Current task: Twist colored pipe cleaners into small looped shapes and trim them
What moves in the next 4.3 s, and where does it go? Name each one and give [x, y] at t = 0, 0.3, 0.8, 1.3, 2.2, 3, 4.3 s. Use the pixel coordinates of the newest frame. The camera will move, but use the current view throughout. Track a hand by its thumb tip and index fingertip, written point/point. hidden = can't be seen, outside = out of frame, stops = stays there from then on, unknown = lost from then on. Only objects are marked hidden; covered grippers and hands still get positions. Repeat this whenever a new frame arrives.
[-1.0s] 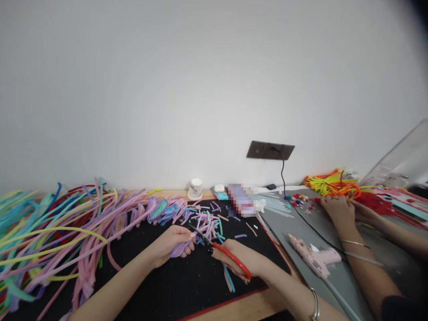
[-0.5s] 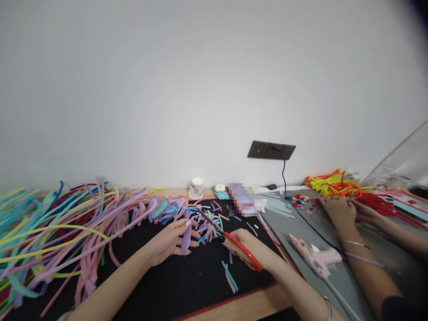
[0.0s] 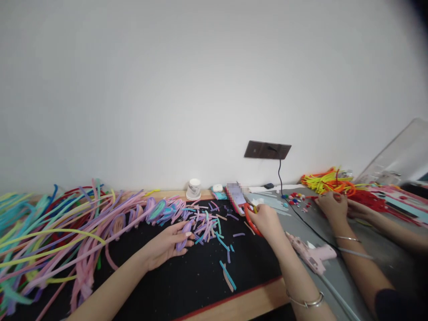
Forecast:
red and yellow handled scissors: [247, 211] [258, 210] [261, 216] [258, 222] stops
small looped purple pipe cleaner piece: [184, 236] [185, 237] [187, 234] [193, 236] [188, 228] [192, 232] [193, 244]
left hand: [193, 233]/[193, 225] [195, 230]/[192, 234] [194, 231]/[196, 233] [198, 237]/[198, 239] [192, 223]/[191, 228] [192, 229]/[190, 232] [199, 236]/[193, 252]
right hand: [246, 208]/[254, 218] [255, 209]/[262, 215] [260, 218]/[265, 222] [255, 217]/[259, 223] [193, 229]/[194, 233] [196, 226]/[197, 229] [191, 230]/[200, 237]

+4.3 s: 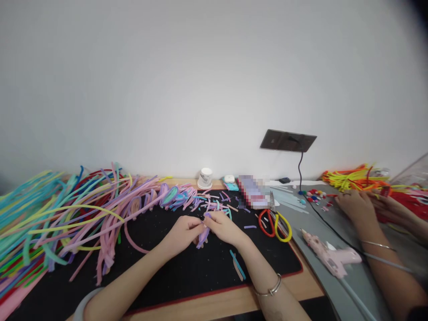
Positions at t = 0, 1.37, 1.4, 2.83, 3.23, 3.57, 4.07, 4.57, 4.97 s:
small looped purple pipe cleaner piece: [204, 231] [205, 229] [206, 229] [207, 240] [206, 236] [203, 226] [187, 194] [171, 195] [174, 196]
left hand: [211, 225]/[204, 239] [213, 229]/[208, 250] [213, 229]/[208, 252] [213, 239]/[211, 253] [214, 233]/[210, 251] [210, 229]/[203, 246] [166, 196]/[166, 204] unknown
right hand: [203, 218]/[211, 226] [206, 214]/[215, 223] [206, 214]/[215, 224] [201, 228]/[213, 234] [204, 218]/[214, 228] [203, 210]/[212, 219] [185, 184]/[188, 187] [168, 185]/[172, 187] [178, 190]/[177, 192]

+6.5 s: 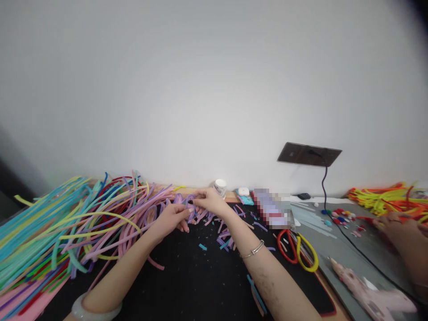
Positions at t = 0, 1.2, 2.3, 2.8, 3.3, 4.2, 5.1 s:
small looped purple pipe cleaner piece: [191, 211] [179, 206] [179, 206] [179, 206] [179, 206] hidden hidden
pair of long pink pipe cleaners: hidden hidden [162, 205] [161, 206] [159, 186] [198, 207] [205, 218]
left hand: [196, 210]/[188, 219] [142, 201]/[143, 205] [160, 208]/[158, 214] [161, 210]/[156, 218] [153, 188]/[157, 188] [202, 183]/[199, 190] [213, 210]/[213, 216]
right hand: [192, 202]/[188, 201] [203, 198]/[198, 197] [226, 205]/[223, 213] [228, 206]/[225, 214] [228, 207]/[225, 214] [214, 220]/[208, 229] [216, 243]/[215, 248]

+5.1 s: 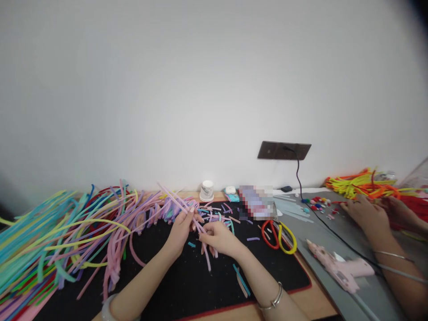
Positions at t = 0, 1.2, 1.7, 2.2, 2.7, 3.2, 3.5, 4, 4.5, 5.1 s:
pair of long pink pipe cleaners: [191, 216] [196, 227] [197, 228] [197, 226] [197, 226] [198, 226] [198, 227] [201, 222] [200, 219] [190, 218]
left hand: [197, 207]/[198, 213] [199, 212]/[202, 214] [201, 213]/[202, 218] [203, 215]/[199, 225] [204, 217]/[200, 231] [204, 217]/[203, 228] [204, 217]/[205, 224] [202, 215]/[206, 220] [199, 213]/[200, 217] [193, 210]/[196, 208]
right hand: [202, 237]/[202, 242] [202, 238]/[198, 250] [204, 242]/[196, 245] [207, 241]/[200, 239] [209, 239]/[200, 237] [206, 236]/[203, 237] [205, 237]/[202, 238] [207, 229]/[206, 230] [209, 223]/[210, 222] [239, 199]/[240, 200]

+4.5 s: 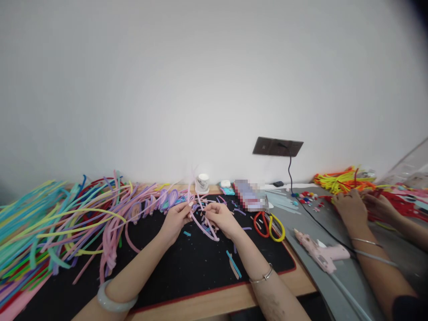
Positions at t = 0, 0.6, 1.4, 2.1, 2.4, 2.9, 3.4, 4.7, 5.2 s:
pair of long pink pipe cleaners: [196, 209] [186, 208] [192, 211] [193, 210] [194, 210] [193, 212] [196, 214] stops
left hand: [195, 203]/[195, 207] [189, 200]/[192, 199] [192, 201]/[195, 203] [195, 204]/[197, 207] [198, 205]/[198, 210] stops
right hand: [205, 213]/[205, 212] [233, 190]/[235, 192] [200, 225]/[200, 224] [199, 221]/[200, 222] [199, 220]/[201, 221] [194, 227]/[193, 235] [196, 226]/[195, 231] [192, 230]/[191, 237] [190, 233]/[192, 237]

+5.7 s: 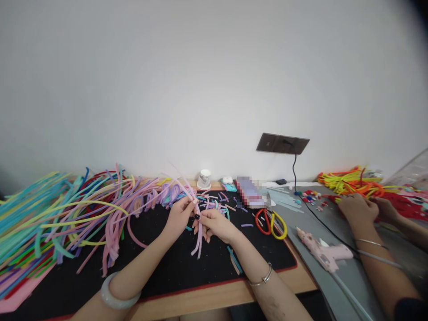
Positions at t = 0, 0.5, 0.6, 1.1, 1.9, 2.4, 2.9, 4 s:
pair of long pink pipe cleaners: [197, 209] [194, 209] [194, 210] [189, 213] [191, 214] [197, 212] [198, 213] [194, 209]
left hand: [198, 200]/[196, 207] [196, 197]/[196, 205] [193, 195]/[194, 203] [179, 188]/[181, 193] [170, 185]/[170, 189] [196, 201]/[197, 204] [199, 203]/[200, 207] unknown
right hand: [194, 217]/[195, 227] [196, 222]/[200, 230] [197, 224]/[201, 232] [196, 231]/[202, 239] [200, 231]/[204, 237] [200, 226]/[204, 233] [201, 225]/[204, 231] [198, 216]/[198, 221]

